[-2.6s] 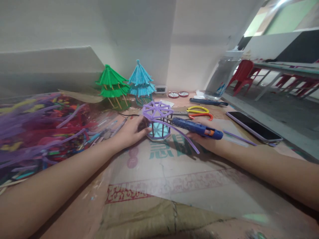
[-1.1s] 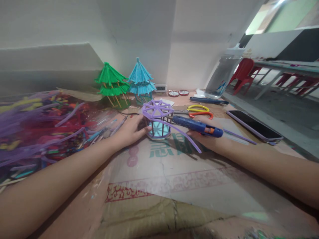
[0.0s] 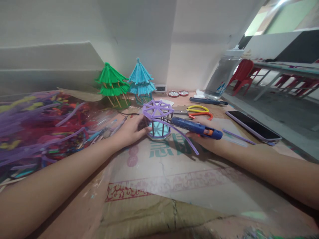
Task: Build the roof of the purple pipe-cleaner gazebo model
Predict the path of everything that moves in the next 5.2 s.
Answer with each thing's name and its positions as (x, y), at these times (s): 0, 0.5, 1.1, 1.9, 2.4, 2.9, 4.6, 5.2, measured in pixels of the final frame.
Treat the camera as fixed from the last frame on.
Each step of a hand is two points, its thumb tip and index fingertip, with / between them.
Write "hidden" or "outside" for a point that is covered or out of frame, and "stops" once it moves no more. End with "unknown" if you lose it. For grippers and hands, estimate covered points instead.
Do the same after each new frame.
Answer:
blue hot glue gun: (194, 127) (195, 127) (195, 127) (194, 124) (203, 96) (170, 95) (174, 94) (174, 94)
left hand: (151, 127)/(148, 124) (151, 127)/(149, 125) (151, 127)/(149, 124) (151, 128)/(149, 124) (151, 127)/(149, 124) (151, 127)/(150, 123) (153, 129)/(146, 100) (153, 128)/(145, 100)
right hand: (183, 132)/(190, 132) (184, 131)/(191, 131) (184, 132)/(193, 132) (185, 129)/(193, 130) (196, 100)/(193, 107) (170, 101)/(172, 99) (175, 118)/(171, 117) (173, 115)/(167, 104)

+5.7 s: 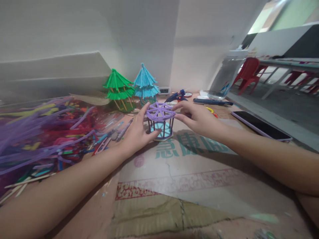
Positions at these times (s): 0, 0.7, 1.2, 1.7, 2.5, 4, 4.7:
left hand: (160, 130)/(150, 103) (157, 123)/(158, 116) (158, 122)/(161, 120) (159, 121)/(160, 120) (159, 121)/(162, 120) (156, 122)/(158, 118) (158, 121)/(159, 119)
right hand: (173, 116)/(172, 113) (172, 120)/(171, 118) (173, 121)/(171, 119) stops

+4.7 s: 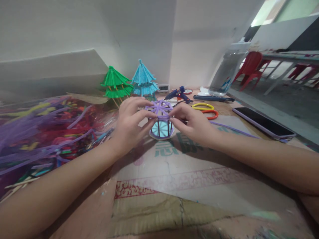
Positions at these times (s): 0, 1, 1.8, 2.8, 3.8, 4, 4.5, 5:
purple pipe-cleaner gazebo model: (161, 120) (160, 120) (162, 117) (163, 116) (163, 117) (163, 117) (165, 113) (164, 113)
left hand: (156, 118)/(158, 117) (141, 113)/(143, 123) (144, 101)/(149, 102) (160, 113)/(161, 111) (160, 113)/(159, 114) (158, 111)/(162, 110) (158, 110)/(153, 91) unknown
right hand: (171, 120)/(170, 118) (182, 104)/(180, 107) (171, 121)/(172, 125) (171, 122)/(169, 122) (171, 120)/(172, 124) (171, 120)/(172, 124) (181, 103)/(180, 110) (171, 117)/(170, 101)

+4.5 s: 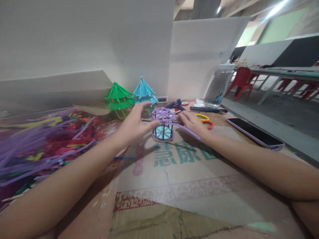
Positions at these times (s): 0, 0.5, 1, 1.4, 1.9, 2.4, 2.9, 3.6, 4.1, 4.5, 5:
right hand: (178, 115)/(178, 121) (169, 128)/(167, 113) (171, 125)/(168, 121) (172, 124)/(169, 125) (175, 119)/(176, 119) (173, 121)/(176, 122) (173, 122)/(170, 121) (171, 126)/(169, 125) stops

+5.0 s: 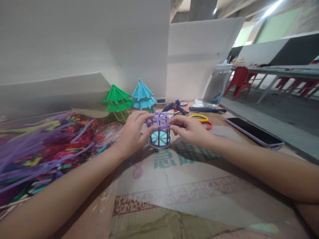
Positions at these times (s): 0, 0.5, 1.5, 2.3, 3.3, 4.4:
left hand: (157, 128)/(155, 117) (164, 135)/(153, 113) (162, 134)/(160, 121) (162, 137)/(161, 124) stops
right hand: (170, 127)/(167, 126) (171, 124)/(169, 122) (174, 121)/(172, 121) (175, 120)/(174, 121) (174, 121)/(173, 122) (174, 122)/(172, 123)

